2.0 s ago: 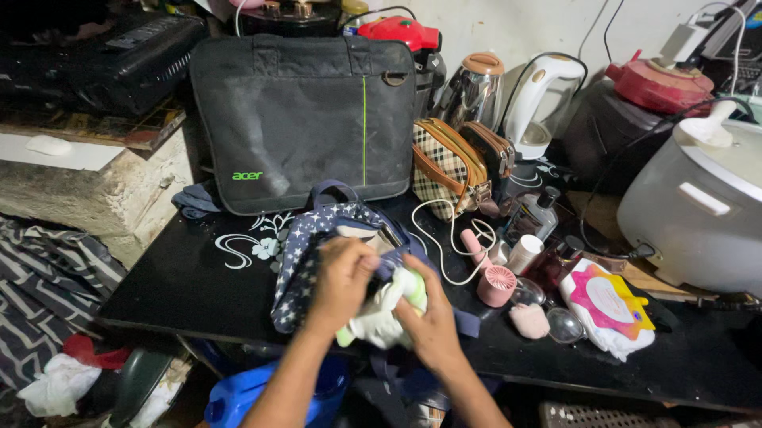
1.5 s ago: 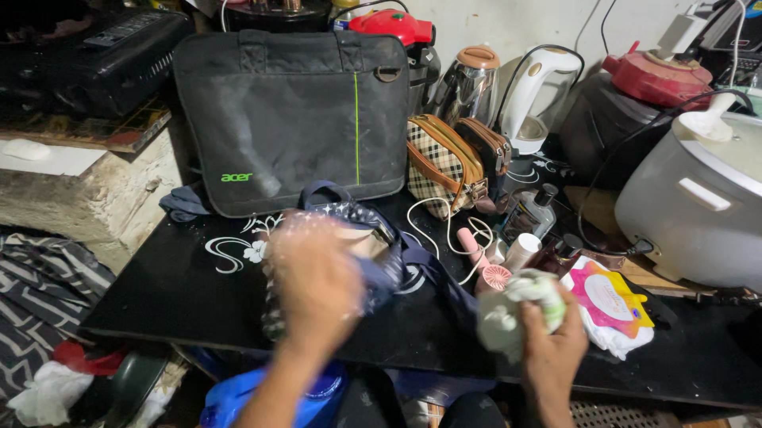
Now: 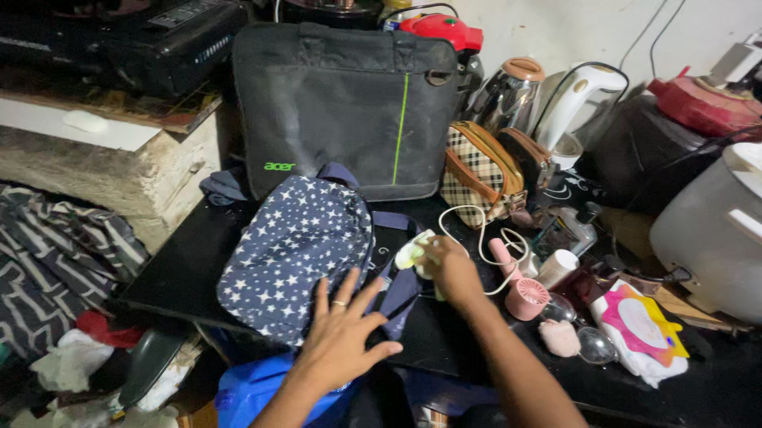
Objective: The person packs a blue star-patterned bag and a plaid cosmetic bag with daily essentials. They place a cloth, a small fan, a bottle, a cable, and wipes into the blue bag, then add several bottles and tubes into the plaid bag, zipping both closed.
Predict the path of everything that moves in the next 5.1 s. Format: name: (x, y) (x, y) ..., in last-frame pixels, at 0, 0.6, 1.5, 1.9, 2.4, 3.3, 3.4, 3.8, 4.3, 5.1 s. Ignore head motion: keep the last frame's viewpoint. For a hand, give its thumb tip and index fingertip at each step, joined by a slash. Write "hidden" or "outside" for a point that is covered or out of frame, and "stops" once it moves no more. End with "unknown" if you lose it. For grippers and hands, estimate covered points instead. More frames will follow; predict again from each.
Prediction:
blue star-patterned bag: (300, 259) (301, 256) (290, 260) (292, 261) (293, 259) (297, 263) (305, 261) (358, 263) (365, 262) (381, 239)
white and green cloth: (417, 253) (394, 284) (463, 262) (447, 244) (439, 299) (440, 327) (458, 364) (488, 329) (742, 339) (742, 379)
left hand: (389, 337)/(382, 320) (376, 322)/(368, 306) (373, 307)/(364, 303) (375, 306)/(366, 303) (374, 305)/(366, 302) (391, 296)/(372, 272) (405, 299)/(385, 269) (431, 300)/(422, 272) (482, 311)/(485, 290) (400, 240)/(395, 235)
right hand: (423, 254)/(426, 239) (413, 304)/(407, 293) (472, 266)/(477, 254) (449, 248)/(451, 235) (451, 304)/(438, 284) (448, 366)/(434, 336) (465, 376)/(446, 359) (492, 350)/(483, 318) (728, 343)/(741, 328) (444, 314)/(436, 291)

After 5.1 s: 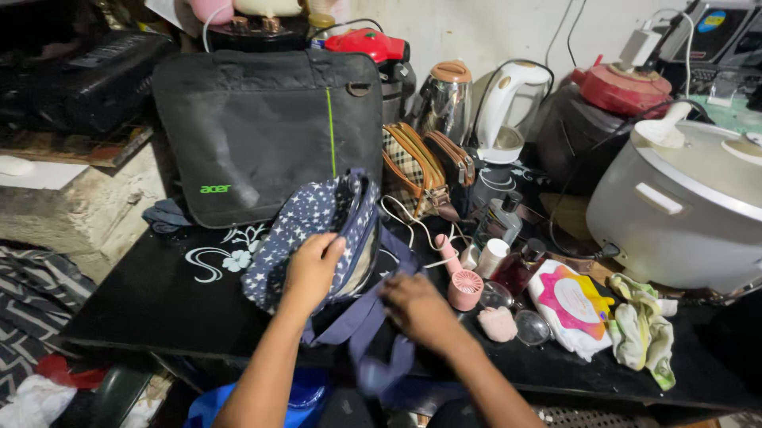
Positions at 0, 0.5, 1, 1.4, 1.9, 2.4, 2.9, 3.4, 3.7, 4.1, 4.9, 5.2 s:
blue star-patterned bag: (316, 244) (333, 256) (353, 271) (371, 281) (378, 281) (363, 278) (369, 278) (359, 278) (355, 280) (351, 271) (361, 271) (357, 273)
clear perfume bottle with black cap: (499, 224) (499, 224) (498, 218) (509, 193) (413, 241) (409, 248) (404, 255) stops
dark red perfume bottle: (519, 267) (519, 267) (519, 267) (519, 267) (519, 267) (519, 267) (528, 261) (414, 276) (391, 278) stops
left hand: (340, 244)/(337, 240) (332, 225)/(330, 219) (337, 227)/(339, 219) (349, 226)/(359, 221) (373, 241)/(380, 236) (387, 268)/(385, 263) (383, 255)/(384, 255) (386, 245)/(385, 235) (384, 251)/(385, 242) (391, 270)/(392, 261) (375, 251)/(380, 245) (377, 251)/(382, 249)
right hand: (386, 309)/(377, 288) (406, 307)/(394, 284) (506, 214)/(520, 190) (541, 202)/(569, 186) (404, 247)/(423, 237) (426, 239)/(436, 230) (515, 268)/(539, 247) (433, 286)/(462, 271) (374, 286)/(397, 270) (378, 290)/(394, 272) (471, 301)/(488, 269) (469, 308)/(487, 269)

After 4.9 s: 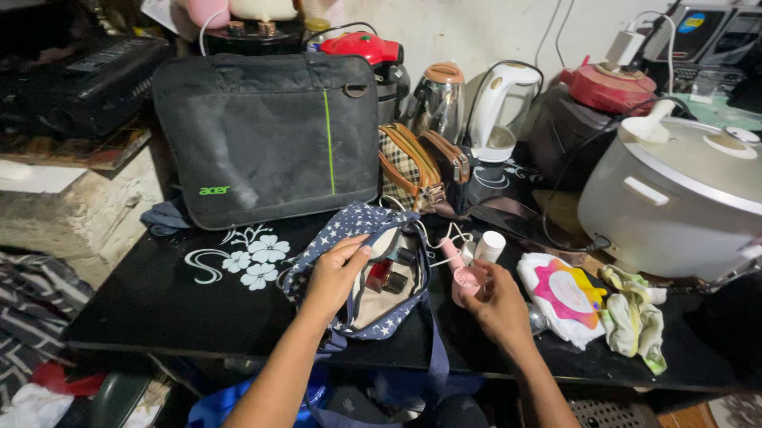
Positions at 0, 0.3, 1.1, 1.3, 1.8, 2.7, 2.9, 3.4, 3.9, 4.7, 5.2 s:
small pink handheld fan: (464, 276) (459, 282) (401, 286) (394, 287) (396, 291) hidden hidden hidden hidden hidden hidden
left hand: (368, 250)/(372, 245) (370, 251)/(375, 248) (367, 261)/(372, 256) (376, 272)/(375, 265) (379, 274)/(381, 269) (390, 263)/(397, 250) (392, 273)/(398, 257) (372, 250)/(368, 236) (349, 255)/(344, 242) (356, 272)/(347, 247) (402, 310)/(377, 266)
right hand: (464, 297)/(480, 264) (463, 303)/(479, 264) (409, 319)/(429, 282) (400, 322)/(415, 287) (399, 324)/(416, 287) (356, 319)/(354, 292) (357, 312)/(350, 292) (338, 308)/(331, 272) (368, 311)/(352, 287) (383, 323)/(371, 294) (465, 265)/(462, 249)

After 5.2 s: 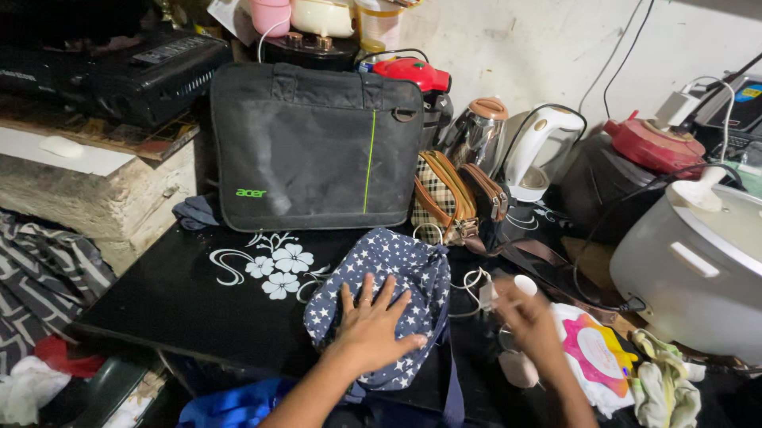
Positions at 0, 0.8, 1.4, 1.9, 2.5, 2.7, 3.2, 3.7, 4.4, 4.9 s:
blue star-patterned bag: (381, 303) (376, 298) (379, 299) (412, 251) (411, 263) (411, 262) (413, 276) (410, 283) (316, 292) (313, 279)
small pink handheld fan: hidden (386, 332) (399, 292) (410, 258) (405, 263) (434, 280) (416, 307) (402, 329) (336, 323) (339, 315)
small white bottle: (522, 291) (428, 272) (413, 249) (400, 229) hidden hidden hidden (382, 281) hidden hidden
left hand: (428, 342)/(406, 292) (417, 256)/(411, 242) (411, 324)/(420, 298) (372, 233)/(397, 240) (393, 250)/(408, 246) (436, 290)/(395, 250) (374, 278)/(389, 254) (368, 240)/(376, 235) (209, 236)/(211, 231) (208, 222)/(206, 203)
right hand: (496, 305)/(494, 288) (427, 282)/(446, 264) (436, 338)/(461, 308) (446, 209)/(454, 168) (446, 295)/(435, 278) (435, 214)/(431, 201) (371, 226)/(368, 212) (347, 205)/(333, 203) (235, 236)/(214, 216) (244, 216)/(244, 206)

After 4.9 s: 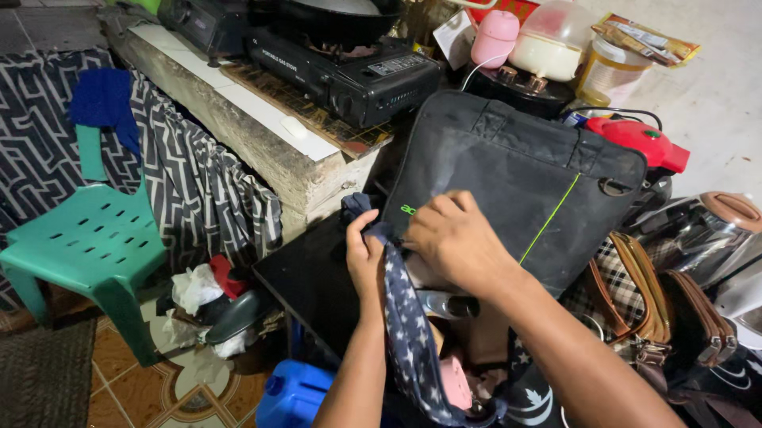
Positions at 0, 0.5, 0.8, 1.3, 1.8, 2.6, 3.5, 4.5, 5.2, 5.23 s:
blue star-patterned bag: (443, 333) (451, 287) (454, 284) (527, 319) (529, 368) (541, 414) (514, 369) stops
left hand: (369, 235)/(374, 217) (351, 231)/(357, 220) (379, 251)/(372, 239) (433, 311)/(429, 282) (432, 380)/(463, 374) outside/(536, 400) (595, 420)/outside (632, 384)/(635, 386) (588, 407)/(588, 402) (587, 407)/(587, 401)
right hand: (409, 251)/(411, 240) (565, 328)/(565, 316) (542, 332)/(542, 300) (584, 349)/(591, 329) (596, 374)/(589, 347) outside outside/(628, 424) (642, 405)/(632, 370) (606, 414)/(619, 382) (606, 411)/(615, 382)

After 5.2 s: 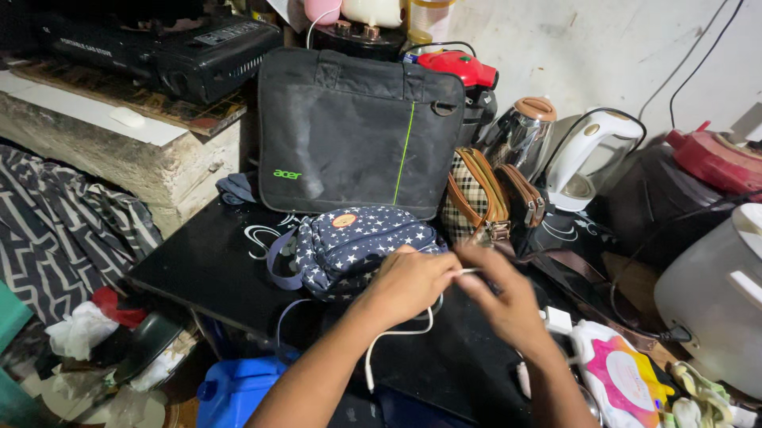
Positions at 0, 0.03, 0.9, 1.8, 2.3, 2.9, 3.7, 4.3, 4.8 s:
white charger with cable: (450, 291) (450, 292) (413, 288) (422, 281) (416, 228) (440, 321) (439, 350) (437, 330) (475, 308)
left hand: (452, 275)/(453, 273) (451, 276)/(452, 272) (382, 217)/(400, 206) (404, 248)/(419, 231) (364, 210)/(399, 193) (434, 283)/(452, 333) (434, 305)/(413, 334) (429, 307)/(412, 312) (377, 252)/(375, 240)
right hand: (468, 277)/(473, 250) (468, 275)/(470, 252) (447, 294)/(449, 286) (457, 299)/(447, 287) (472, 277)/(467, 266) (461, 298)/(458, 287) (459, 323)/(419, 298) (455, 301)/(441, 311) (499, 286)/(472, 286)

